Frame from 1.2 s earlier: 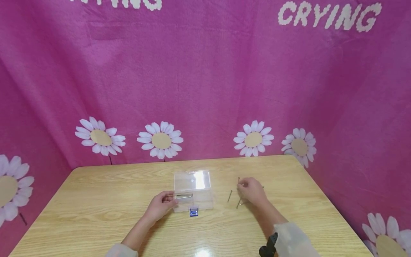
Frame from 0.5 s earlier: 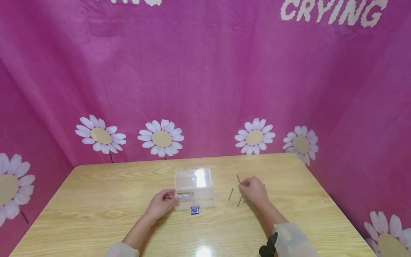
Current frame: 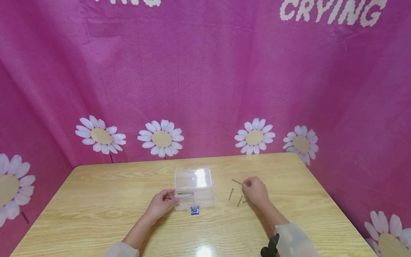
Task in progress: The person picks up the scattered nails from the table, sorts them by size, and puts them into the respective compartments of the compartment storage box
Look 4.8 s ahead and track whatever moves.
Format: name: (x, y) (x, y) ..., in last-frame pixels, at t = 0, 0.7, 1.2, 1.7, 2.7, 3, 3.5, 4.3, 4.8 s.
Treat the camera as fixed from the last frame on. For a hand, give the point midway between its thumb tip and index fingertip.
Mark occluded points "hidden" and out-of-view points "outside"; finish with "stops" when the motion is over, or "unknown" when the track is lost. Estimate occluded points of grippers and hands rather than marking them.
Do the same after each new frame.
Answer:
long metal nail: (238, 182) (234, 182) (230, 184) (224, 185) (208, 188) (203, 187) (195, 188) (185, 190) (184, 193)
right hand: (245, 182) (240, 181) (237, 183) (231, 184) (216, 186) (211, 185) (204, 186) (193, 189) (192, 190)

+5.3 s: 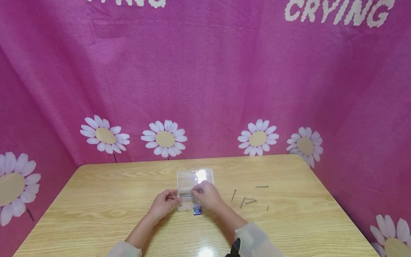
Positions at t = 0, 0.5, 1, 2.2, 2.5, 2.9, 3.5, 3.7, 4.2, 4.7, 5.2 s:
medium metal nail: (262, 186) (262, 186) (262, 186) (262, 186) (262, 186) (262, 186) (262, 188) (262, 188) (261, 188) (256, 188) (250, 184)
right hand: (195, 190) (197, 186) (209, 181) (251, 183) (255, 184) (261, 185) (266, 186) (267, 187) (266, 187) (261, 185) (256, 183)

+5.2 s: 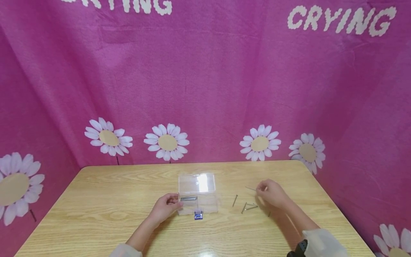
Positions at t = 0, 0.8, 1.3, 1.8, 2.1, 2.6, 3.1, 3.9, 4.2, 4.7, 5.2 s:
medium metal nail: (252, 189) (245, 189) (240, 188) (235, 188) (231, 188) (223, 189) (212, 191) (205, 193) (204, 193) (205, 199) (205, 199)
right hand: (257, 188) (251, 187) (247, 187) (242, 186) (238, 186) (229, 187) (219, 189) (213, 193) (212, 193) (212, 193) (216, 190)

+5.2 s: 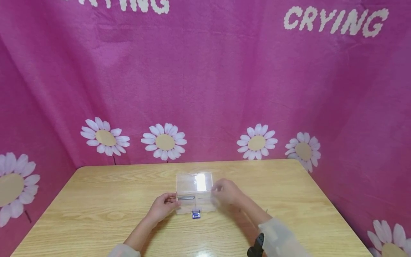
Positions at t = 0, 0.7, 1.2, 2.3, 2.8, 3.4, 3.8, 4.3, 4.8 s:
medium metal nail: hidden hidden hidden (248, 206) (249, 206) (248, 206) (245, 204) (239, 201) (233, 197)
right hand: (214, 189) (228, 189) (240, 192) (253, 203) (253, 203) (253, 201) (251, 199) (245, 198) (239, 194)

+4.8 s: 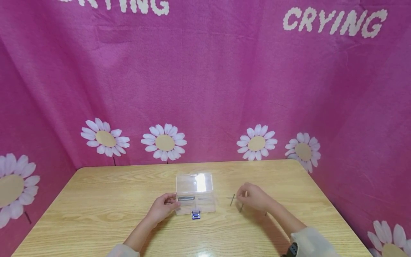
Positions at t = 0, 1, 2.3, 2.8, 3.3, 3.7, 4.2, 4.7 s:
medium metal nail: (232, 198) (219, 194) (206, 194) (202, 194) (203, 199) stops
right hand: (239, 195) (226, 191) (213, 191) (210, 191) (211, 192) (222, 190) (237, 196) (244, 201)

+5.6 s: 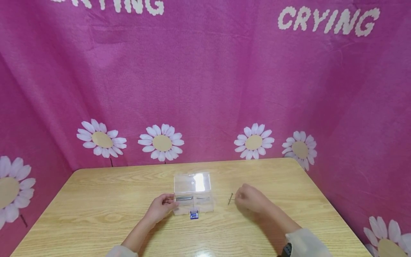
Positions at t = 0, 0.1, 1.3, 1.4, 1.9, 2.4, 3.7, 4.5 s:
medium metal nail: (232, 199) (231, 198) (208, 194) (205, 193) (201, 198) stops
medium metal nail: (230, 199) (230, 199) hidden hidden hidden hidden (230, 194) (216, 189)
right hand: (237, 197) (236, 196) (214, 190) (212, 191) (206, 193) (215, 188) (236, 193) (223, 187)

